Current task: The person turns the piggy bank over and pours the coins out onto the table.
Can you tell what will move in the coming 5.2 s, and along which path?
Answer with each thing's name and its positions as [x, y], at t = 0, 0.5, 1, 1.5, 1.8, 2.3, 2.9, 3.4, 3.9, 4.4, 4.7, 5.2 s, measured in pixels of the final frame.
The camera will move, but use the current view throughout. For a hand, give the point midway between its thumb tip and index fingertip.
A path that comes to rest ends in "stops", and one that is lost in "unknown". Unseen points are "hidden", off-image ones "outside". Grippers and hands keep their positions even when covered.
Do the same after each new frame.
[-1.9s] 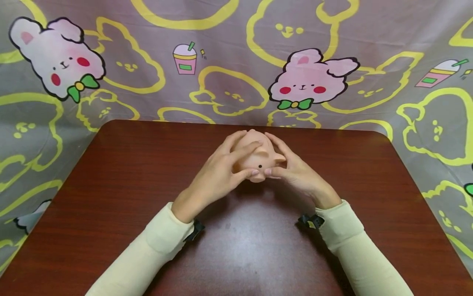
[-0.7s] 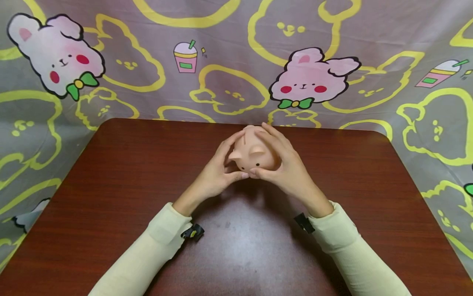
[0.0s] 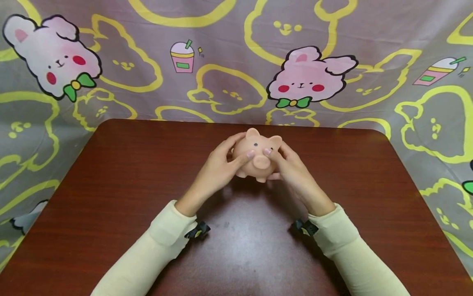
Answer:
left hand: [251, 141] [251, 153] [248, 156] [249, 154] [248, 148] [242, 141] [245, 147] [244, 150] [245, 146] [246, 142] [250, 143] [252, 146]
right hand: [264, 146] [261, 150] [260, 155] [260, 152] [263, 146] [265, 144] [262, 147] [254, 157] [265, 147] stops

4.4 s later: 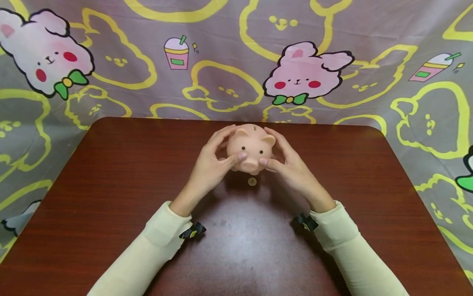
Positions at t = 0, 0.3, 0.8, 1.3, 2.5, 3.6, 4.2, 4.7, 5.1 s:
left hand: [242, 140] [246, 141] [248, 144] [244, 144] [242, 146] [243, 143] [243, 153] [241, 151] [235, 138]
right hand: [262, 144] [260, 146] [259, 146] [257, 146] [255, 148] [260, 146] [261, 153] [256, 154] [259, 144]

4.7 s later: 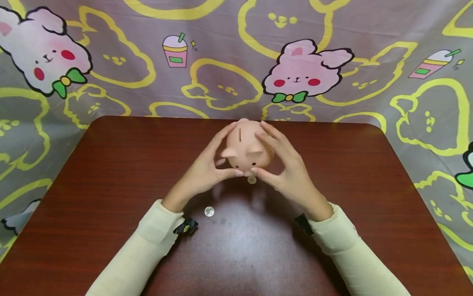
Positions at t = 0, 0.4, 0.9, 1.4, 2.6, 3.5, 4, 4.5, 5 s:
left hand: [241, 149] [234, 136] [237, 143] [242, 151] [246, 150] [235, 147] [236, 142] [240, 142] [242, 150]
right hand: [255, 153] [258, 143] [257, 145] [260, 149] [266, 147] [248, 154] [258, 139] [262, 143] [265, 145]

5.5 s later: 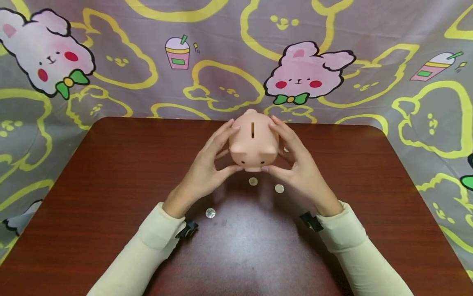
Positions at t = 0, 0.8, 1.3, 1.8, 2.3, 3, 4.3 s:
pink piggy bank: [253, 141] [249, 146] [246, 147] [247, 151] [244, 159] [226, 165] [176, 162]
left hand: [240, 150] [239, 153] [236, 150] [238, 152] [236, 157] [219, 162] [168, 158]
right hand: [266, 148] [262, 156] [258, 155] [258, 155] [253, 159] [233, 164] [184, 159]

